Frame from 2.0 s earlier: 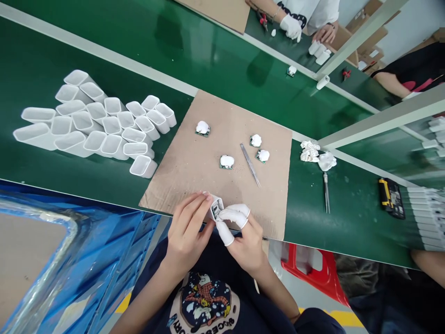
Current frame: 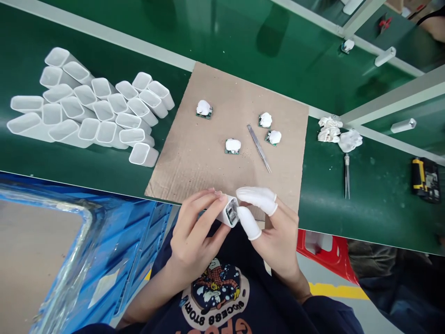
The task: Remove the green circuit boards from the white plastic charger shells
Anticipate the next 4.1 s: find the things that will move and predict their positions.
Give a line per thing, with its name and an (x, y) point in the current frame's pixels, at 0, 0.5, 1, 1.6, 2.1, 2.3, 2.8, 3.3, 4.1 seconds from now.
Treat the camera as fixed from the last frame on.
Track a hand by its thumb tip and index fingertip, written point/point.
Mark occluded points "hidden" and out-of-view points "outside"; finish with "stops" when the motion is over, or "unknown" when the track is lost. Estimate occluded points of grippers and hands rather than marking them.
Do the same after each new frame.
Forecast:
white charger shell with circuit board: (229, 211) (229, 218) (228, 217) (225, 212) (218, 217) (222, 213) (223, 205) (224, 209) (227, 213)
left hand: (223, 211)/(231, 198) (228, 214)/(228, 209) (224, 213)/(224, 207) (233, 212)/(213, 206) (230, 208)/(216, 202) (226, 205)/(219, 199) (238, 211)/(217, 190) (238, 213)/(221, 196) (236, 215)/(220, 202)
right hand: (243, 205)/(238, 197) (228, 224)/(229, 211) (224, 220)/(222, 208) (229, 230)/(244, 210) (224, 222)/(226, 210) (222, 216)/(221, 199) (224, 215)/(223, 205) (231, 236)/(230, 213) (230, 228)/(234, 203)

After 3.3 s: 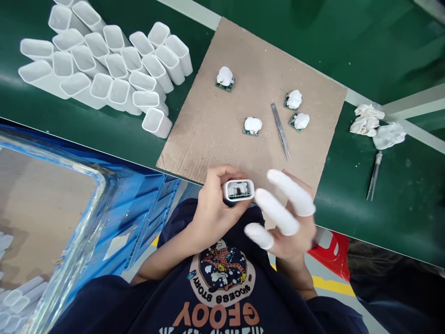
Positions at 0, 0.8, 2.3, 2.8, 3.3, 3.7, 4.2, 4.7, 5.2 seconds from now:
white charger shell with circuit board: (238, 190) (241, 196) (237, 207) (233, 212) (236, 214) (238, 208) (238, 199) (235, 193) (216, 182)
left hand: (251, 196)/(238, 176) (250, 198)/(237, 182) (259, 223)/(246, 175) (253, 219)/(245, 183) (253, 221)/(243, 185) (253, 214)/(242, 182) (243, 197)/(241, 169) (235, 194)/(244, 165) (231, 185)/(228, 154)
right hand: (244, 218)/(247, 194) (243, 210)/(250, 184) (259, 229)/(250, 203) (247, 232)/(241, 206) (254, 224)/(258, 206) (257, 219)/(254, 210) (245, 212)/(244, 189) (240, 181)/(239, 185) (245, 193)/(240, 170)

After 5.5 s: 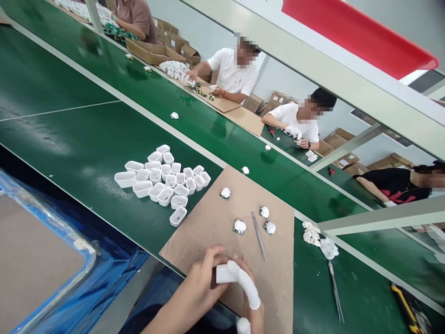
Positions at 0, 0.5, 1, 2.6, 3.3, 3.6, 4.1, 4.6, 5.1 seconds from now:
white charger shell with circuit board: (225, 273) (231, 264) (280, 185) (320, 235) stops
white plastic charger shell: (178, 217) (178, 217) (178, 217) (220, 318) (227, 322) (230, 315) (242, 305) (232, 302) (236, 299)
green circuit board with white paste: (245, 171) (245, 171) (245, 171) (231, 333) (230, 332) (228, 319) (232, 308) (227, 305) (231, 302)
left hand: (226, 279)/(228, 253) (229, 273)/(229, 256) (178, 231)/(167, 219) (219, 321)/(234, 284) (216, 326)/(234, 288) (221, 321)/(237, 284) (229, 302)/(241, 287) (221, 301)/(235, 279) (219, 296)/(236, 284)
right hand: (237, 285)/(233, 261) (232, 278)/(238, 253) (276, 181)/(279, 179) outside/(228, 318) outside/(245, 316) outside/(242, 304) (234, 321)/(232, 276) (237, 310)/(238, 297) (231, 298)/(227, 287)

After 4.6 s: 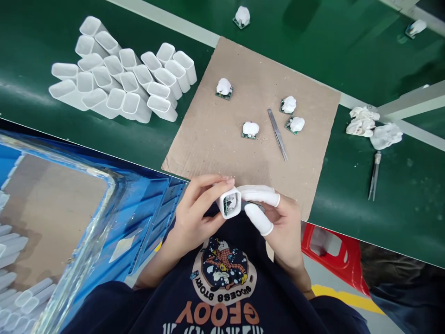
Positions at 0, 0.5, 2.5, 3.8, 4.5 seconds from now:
white plastic charger shell: (229, 202) (237, 199) (347, 69) (416, 88) (416, 88)
white plastic charger shell: (135, 107) (135, 107) (135, 107) (223, 189) (234, 195)
green circuit board with white paste: (241, 18) (241, 18) (241, 18) (256, 145) (269, 168)
left hand: (227, 199)/(235, 181) (226, 195)/(241, 185) (157, 124)/(126, 102) (233, 202)/(229, 173) (233, 204)/(244, 175)
right hand: (244, 205)/(242, 196) (239, 196)/(232, 188) (348, 60)/(356, 53) (259, 188)/(253, 162) (253, 215)/(263, 176)

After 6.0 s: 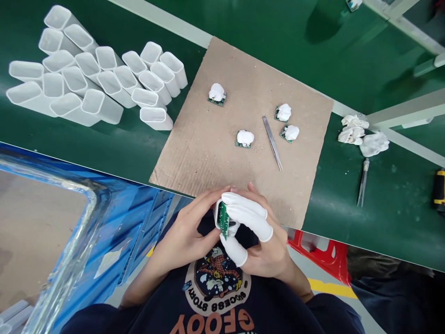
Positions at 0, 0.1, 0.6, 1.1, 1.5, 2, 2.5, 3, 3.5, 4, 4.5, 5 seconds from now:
white plastic charger shell: (220, 213) (219, 212) (220, 209) (222, 210) (220, 213) (221, 215) (222, 214) (230, 212) (231, 213) (234, 211) stops
green circuit board with white paste: (225, 220) (223, 217) (225, 213) (230, 218) (228, 222) (226, 221) (224, 217) (230, 215) (232, 214) (236, 213) (238, 208) hidden
left hand: (221, 221)/(232, 190) (220, 219)/(230, 189) (223, 218)/(231, 189) (226, 220)/(234, 190) (224, 221)/(234, 193) (223, 222)/(234, 194) (223, 221)/(234, 192) (227, 209)/(237, 197) (228, 211)/(239, 194) (223, 207)/(240, 193) (225, 207)/(242, 192) (225, 208)/(245, 195)
right hand: (228, 230)/(224, 206) (228, 226)/(221, 205) (230, 224)/(227, 199) (231, 231)/(236, 205) (231, 235)/(233, 209) (232, 231)/(228, 210) (222, 232)/(230, 197) (227, 228)/(231, 188) (234, 217)/(230, 194) (242, 209)/(230, 199) (246, 208)/(234, 198) (245, 205)/(234, 202)

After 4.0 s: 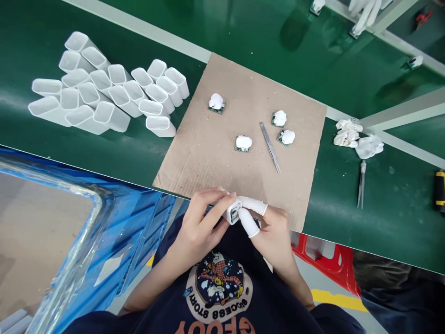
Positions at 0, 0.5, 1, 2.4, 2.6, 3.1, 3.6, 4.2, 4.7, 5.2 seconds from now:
white plastic charger shell: (233, 212) (234, 209) (235, 212) (235, 255) hidden hidden hidden (248, 246) (290, 50) (300, 48)
white plastic charger shell: (160, 125) (160, 125) (160, 125) (160, 125) (160, 125) (160, 125) (160, 125) (160, 125) (161, 127) (166, 156)
green circuit board with white paste: (235, 213) (237, 209) hidden (241, 223) (230, 218) (246, 231) (264, 257) (251, 178) hidden hidden
left hand: (223, 208)/(238, 194) (225, 208)/(241, 193) (225, 209)/(243, 195) (233, 220)/(250, 200) (216, 211)/(231, 191) (214, 213)/(260, 216) (244, 243)/(292, 245) (230, 185)/(227, 155) (168, 122)/(152, 117) (167, 160)/(153, 137)
right hand: (241, 210)/(230, 200) (245, 209)/(233, 199) (244, 206)/(233, 203) (280, 178)/(273, 188) (298, 171)/(291, 189) (276, 198)/(272, 172) (278, 256)/(268, 241) (242, 183)/(245, 157) (282, 44)/(291, 37) (209, 115)/(212, 111)

